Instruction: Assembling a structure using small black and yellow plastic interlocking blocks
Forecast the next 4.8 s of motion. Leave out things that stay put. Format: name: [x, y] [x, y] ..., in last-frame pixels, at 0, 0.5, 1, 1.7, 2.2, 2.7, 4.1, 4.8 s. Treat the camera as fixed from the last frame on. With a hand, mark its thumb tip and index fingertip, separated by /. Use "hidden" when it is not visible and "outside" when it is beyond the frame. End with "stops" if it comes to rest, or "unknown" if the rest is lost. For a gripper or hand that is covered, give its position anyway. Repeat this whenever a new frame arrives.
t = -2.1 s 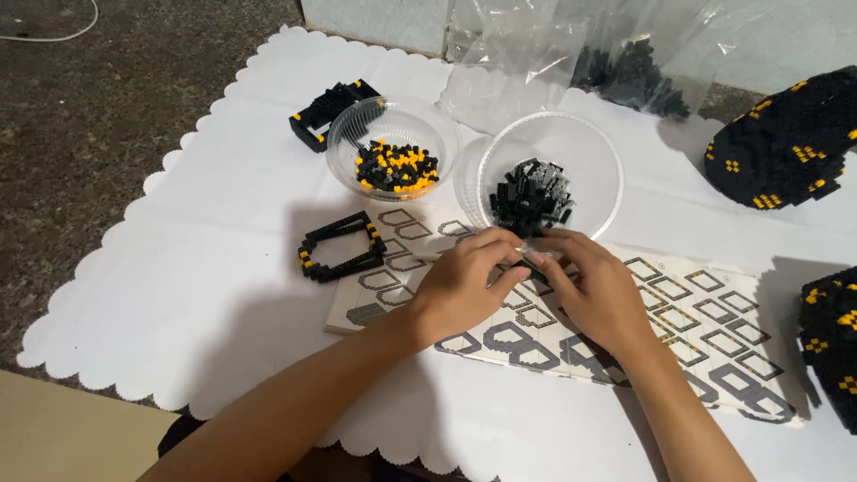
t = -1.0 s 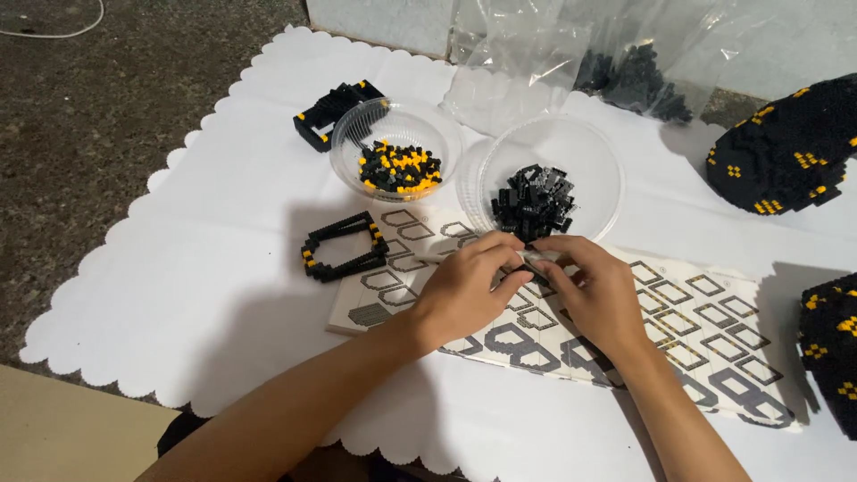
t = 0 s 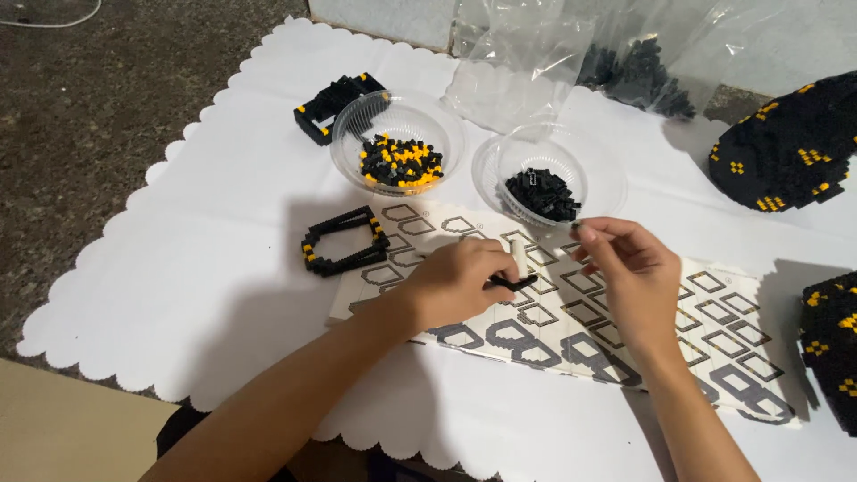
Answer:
black L-shaped block assembly: [514, 283] [521, 265] [555, 231] [555, 233] [557, 241] [561, 259] [573, 241] [571, 239]
short black block: [577, 230] [531, 251] hidden hidden hidden hidden hidden hidden
tiny black block: hidden hidden hidden [465, 238] hidden hidden [542, 246] [543, 245]
left hand: [506, 292]/[505, 285] [508, 264]/[517, 261] [505, 200]/[529, 198] [471, 240]/[476, 230] [554, 208]/[562, 196] [550, 249]/[558, 242] [550, 254]/[550, 241] [549, 255]/[549, 240]
right hand: [583, 233]/[584, 225] [541, 258]/[537, 245] [580, 236]/[567, 231] [573, 230]/[562, 228] [568, 236]/[555, 243] [562, 244]/[556, 252] [606, 223]/[599, 239] [626, 226]/[586, 215]

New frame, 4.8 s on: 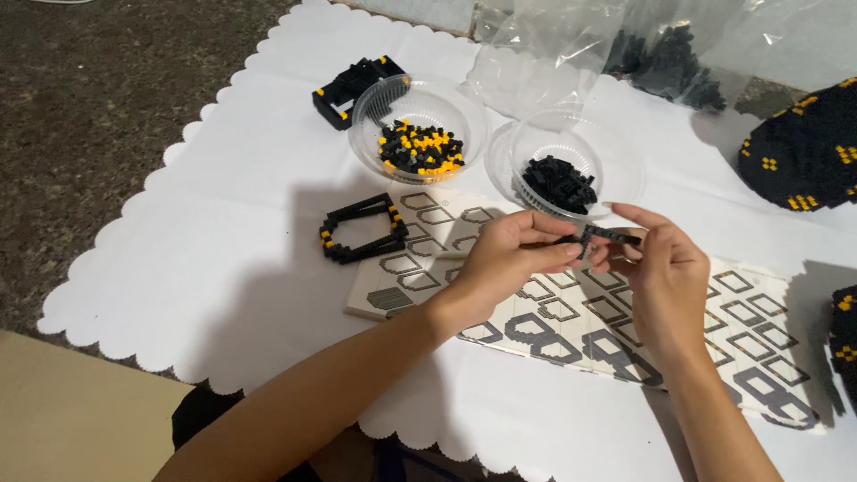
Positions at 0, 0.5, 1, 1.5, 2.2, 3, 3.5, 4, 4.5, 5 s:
black L-shaped block assembly: [599, 234] [596, 229] [617, 222] [617, 226] [616, 230] [601, 233] [596, 230] [610, 225] [613, 224] [602, 215]
left hand: [575, 250]/[575, 235] [573, 244]/[571, 229] [577, 253]/[580, 245] [575, 257]/[580, 251] [576, 255]/[581, 250] [580, 256]/[580, 257] [573, 248]/[575, 249] [586, 264]/[579, 251] [580, 257]/[573, 251] [586, 268]/[575, 247]
right hand: [659, 222]/[614, 209] [601, 238]/[589, 232] [621, 225]/[613, 229] [608, 234]/[609, 218] [609, 235]/[615, 202] [596, 240]/[598, 215] [589, 246]/[589, 221] [601, 238]/[600, 221] [605, 235]/[603, 222] [596, 243]/[600, 223]

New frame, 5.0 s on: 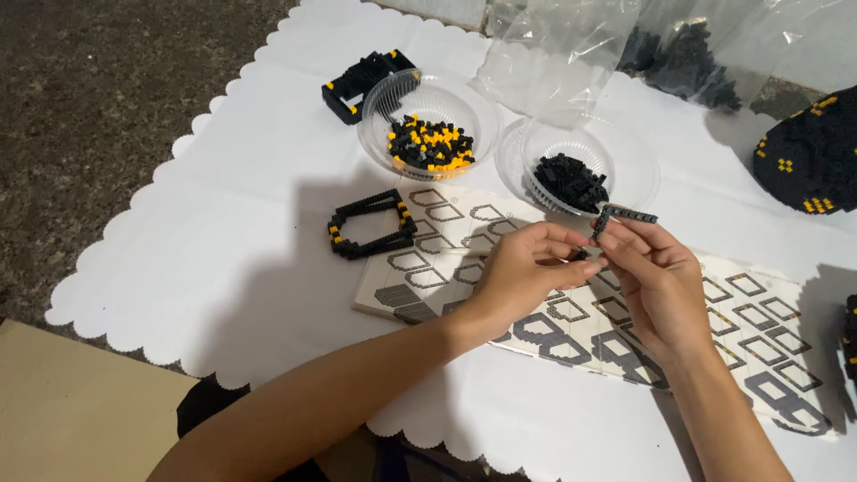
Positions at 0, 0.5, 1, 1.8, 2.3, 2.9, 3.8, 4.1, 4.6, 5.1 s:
left hand: [597, 267]/[586, 246] [589, 251]/[584, 242] [584, 244]/[582, 244] [595, 260]/[584, 244] [586, 254]/[586, 236] [593, 258]/[586, 233] stops

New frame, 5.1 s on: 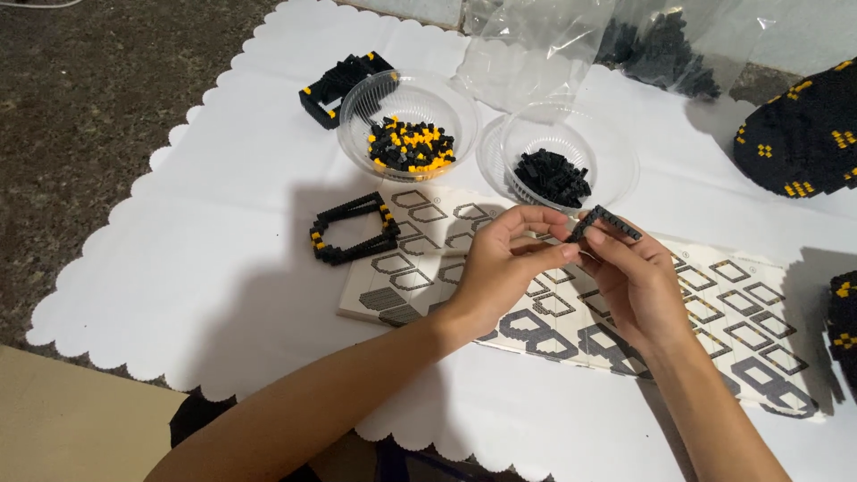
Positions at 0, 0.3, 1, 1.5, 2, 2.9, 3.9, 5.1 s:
small white mallet: hidden hidden hidden hidden [529, 246] [569, 256] [547, 156] [572, 247]
black L-shaped block assembly: [601, 218] [602, 220] [597, 221] [590, 225] [552, 258] [547, 257] [558, 238] [547, 267]
left hand: [573, 253]/[564, 224] [574, 253]/[564, 222] [572, 254]/[562, 224] [578, 255]/[563, 236] [506, 231]/[506, 239] [548, 257]/[536, 268] [521, 170]/[532, 163] [545, 249]/[559, 243]
right hand: [590, 236]/[581, 223] [591, 235]/[581, 221] [580, 240]/[572, 216] [612, 223]/[591, 211] [550, 257]/[554, 241] [569, 252]/[566, 239] [582, 242]/[588, 225] [573, 253]/[569, 233]

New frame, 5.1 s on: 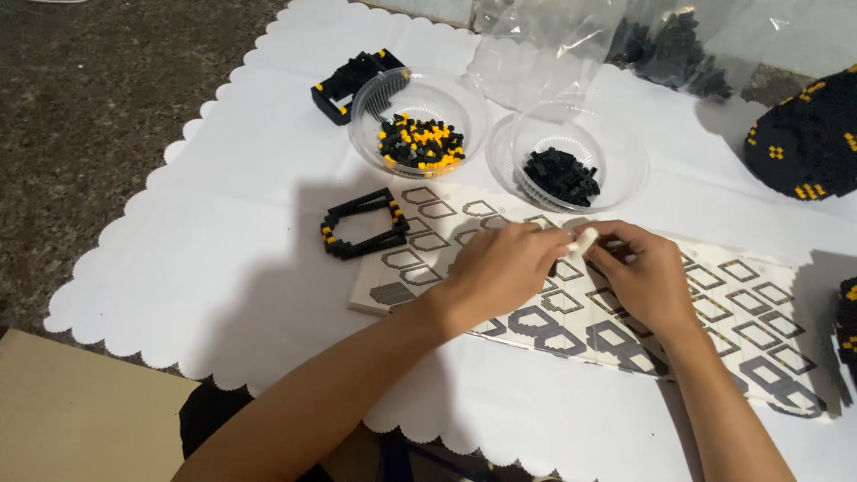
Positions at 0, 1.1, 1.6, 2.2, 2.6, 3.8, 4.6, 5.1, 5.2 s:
small white mallet: [583, 244] [581, 240] [566, 244] [528, 216] hidden hidden hidden hidden hidden
left hand: [555, 245]/[569, 240] [553, 245]/[561, 246] [544, 245]/[542, 258] [505, 215]/[510, 220] [519, 210]/[545, 175] [540, 227]/[532, 215] [528, 206]/[537, 197] [534, 211]/[541, 200] [535, 213]/[541, 199]
right hand: [582, 250]/[578, 230] [586, 247]/[585, 234] [576, 247]/[576, 235] [576, 254]/[574, 237] [587, 236]/[605, 223] [588, 239]/[588, 230] stops

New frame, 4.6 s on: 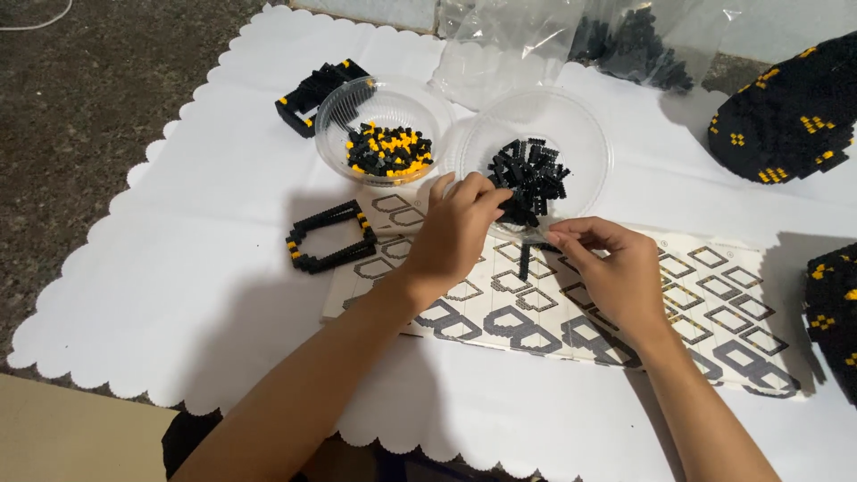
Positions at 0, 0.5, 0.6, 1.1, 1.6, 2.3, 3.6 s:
small black block: hidden hidden hidden hidden [505, 205] [507, 203] [517, 225]
left hand: [497, 207]/[506, 198] [503, 212]/[509, 201] [505, 214]/[510, 200] [508, 213]/[510, 202] [506, 208]/[508, 199] [506, 207]/[510, 200] [530, 232]/[525, 223]

